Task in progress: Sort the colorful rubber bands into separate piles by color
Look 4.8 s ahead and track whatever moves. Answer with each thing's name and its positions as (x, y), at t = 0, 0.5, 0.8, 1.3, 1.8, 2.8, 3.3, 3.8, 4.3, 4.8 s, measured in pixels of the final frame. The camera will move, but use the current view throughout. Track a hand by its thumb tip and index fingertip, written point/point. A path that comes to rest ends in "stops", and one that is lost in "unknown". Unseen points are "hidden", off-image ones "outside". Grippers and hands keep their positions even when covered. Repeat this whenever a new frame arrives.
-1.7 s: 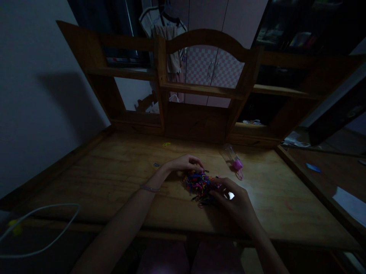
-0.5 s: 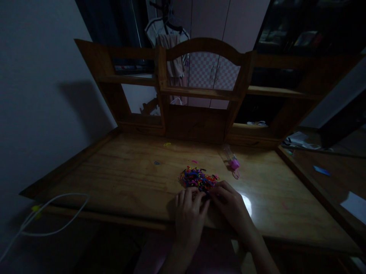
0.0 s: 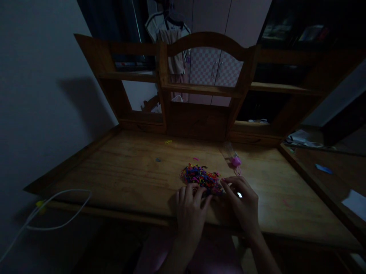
blue rubber band: hidden hidden hidden (200, 190) (161, 163) (155, 163) stops
pink rubber band: (221, 180) (224, 180) (224, 180) (224, 180) (221, 179) (194, 142) (192, 144) stops
left hand: (208, 196)/(206, 190) (208, 198)/(206, 189) (205, 197)/(207, 195) (201, 192)/(200, 192) (160, 163)/(160, 162) (156, 175)/(160, 177) (157, 176)/(160, 178) stops
right hand: (225, 183)/(224, 183) (228, 183)/(226, 183) (228, 184)/(226, 183) (227, 184)/(226, 182) (226, 185)/(226, 182) (196, 142)/(195, 143) (211, 150)/(208, 151) (206, 200)/(201, 196) (201, 198)/(197, 197) (205, 194)/(201, 195)

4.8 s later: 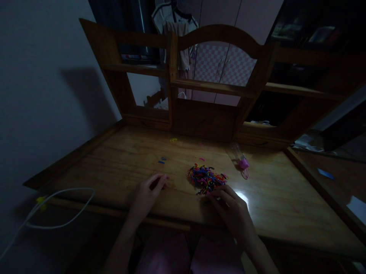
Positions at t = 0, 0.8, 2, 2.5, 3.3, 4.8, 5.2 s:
pink rubber band: (208, 194) (202, 198) (199, 145) (202, 143) (201, 146) hidden hidden
pink rubber band: (202, 159) (202, 159) (202, 159) (202, 159) hidden (207, 150) (221, 153)
left hand: (165, 177)/(168, 178) (200, 201)/(201, 199) (198, 145)/(198, 145) (201, 145)/(202, 143) (202, 147)/(201, 146) (209, 151)/(208, 149) (222, 153)/(218, 156)
right hand: (214, 197)/(210, 197) (213, 206)/(205, 197) (228, 199)/(221, 194) (233, 196)/(228, 197) stops

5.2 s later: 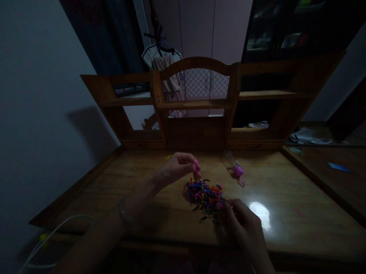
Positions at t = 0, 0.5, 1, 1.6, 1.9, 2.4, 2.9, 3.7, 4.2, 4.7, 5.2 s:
pink rubber band: (197, 167) (197, 162) (199, 164) (195, 157) stops
left hand: (197, 167)/(198, 169) (197, 162)/(198, 161) (202, 161)/(200, 161) (197, 156)/(195, 158) (192, 152)/(190, 153) (200, 208)/(204, 206) (196, 205)/(197, 201) (197, 205)/(197, 198) (201, 207)/(199, 199) (198, 206)/(199, 206) (197, 205)/(198, 204)
right hand: (226, 206)/(224, 210) (227, 206)/(225, 211) (227, 206)/(225, 211) (228, 205)/(225, 211) (229, 205)/(225, 210) (229, 204)/(227, 202) (225, 202)/(223, 198) (214, 197)/(213, 197) (205, 207)/(201, 204) (205, 206)/(202, 205) (205, 204)/(203, 205)

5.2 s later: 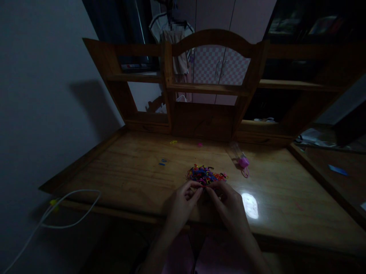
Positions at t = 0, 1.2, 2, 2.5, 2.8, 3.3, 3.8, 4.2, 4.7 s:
left hand: (202, 189)/(202, 189) (202, 189)/(203, 183) (191, 162)/(188, 163) (212, 163)/(209, 165) (212, 168)/(209, 170) (203, 158)/(201, 158) (197, 151)/(197, 153) (195, 166)/(198, 168) (194, 174)/(195, 176)
right hand: (211, 189)/(209, 190) (213, 188)/(211, 190) (228, 190)/(224, 183) (230, 191)/(227, 186) (231, 191)/(227, 186) (231, 191)/(226, 186) (231, 190)/(226, 188) (231, 190)/(226, 188) (234, 185)/(229, 181)

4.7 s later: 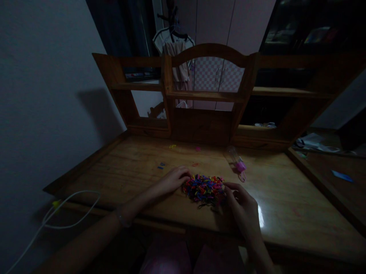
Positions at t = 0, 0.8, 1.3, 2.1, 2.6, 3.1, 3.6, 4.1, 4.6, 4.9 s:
red-orange rubber band: hidden (212, 177) (216, 174) (197, 162) (195, 165) stops
left hand: (190, 178)/(192, 179) (167, 185)/(170, 184) (165, 183)/(168, 184) (166, 184)/(169, 184) (171, 184)/(174, 184) (190, 175)/(194, 173) (192, 185)/(194, 182) (190, 183)/(191, 183) (185, 174)/(185, 175) (183, 175)/(187, 172)
right hand: (228, 188)/(225, 185) (219, 177)/(211, 179) (219, 173)/(213, 173) (201, 162)/(196, 161) (222, 180)/(219, 177) (238, 193)/(234, 190) (239, 194)/(234, 192) stops

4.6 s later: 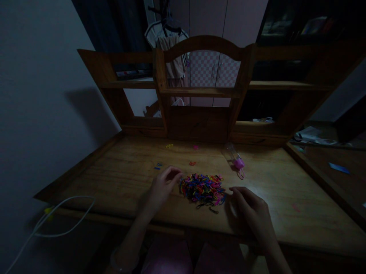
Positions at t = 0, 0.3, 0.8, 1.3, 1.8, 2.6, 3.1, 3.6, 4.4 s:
dark rubber band: hidden hidden hidden hidden (216, 177) (215, 176) (218, 151) (214, 154) (218, 156)
left hand: (182, 175)/(182, 176) (180, 175)/(184, 172) (183, 176)/(182, 174) (183, 186)/(182, 184) (178, 182)/(178, 178) (178, 182)/(179, 179) stops
right hand: (236, 192)/(232, 191) (236, 192)/(231, 192) (235, 192)/(231, 192) (232, 192)/(230, 191) (222, 178)/(219, 178) (219, 177)/(219, 177) (221, 152)/(220, 152) (220, 155)/(219, 155) (227, 152)/(228, 143)

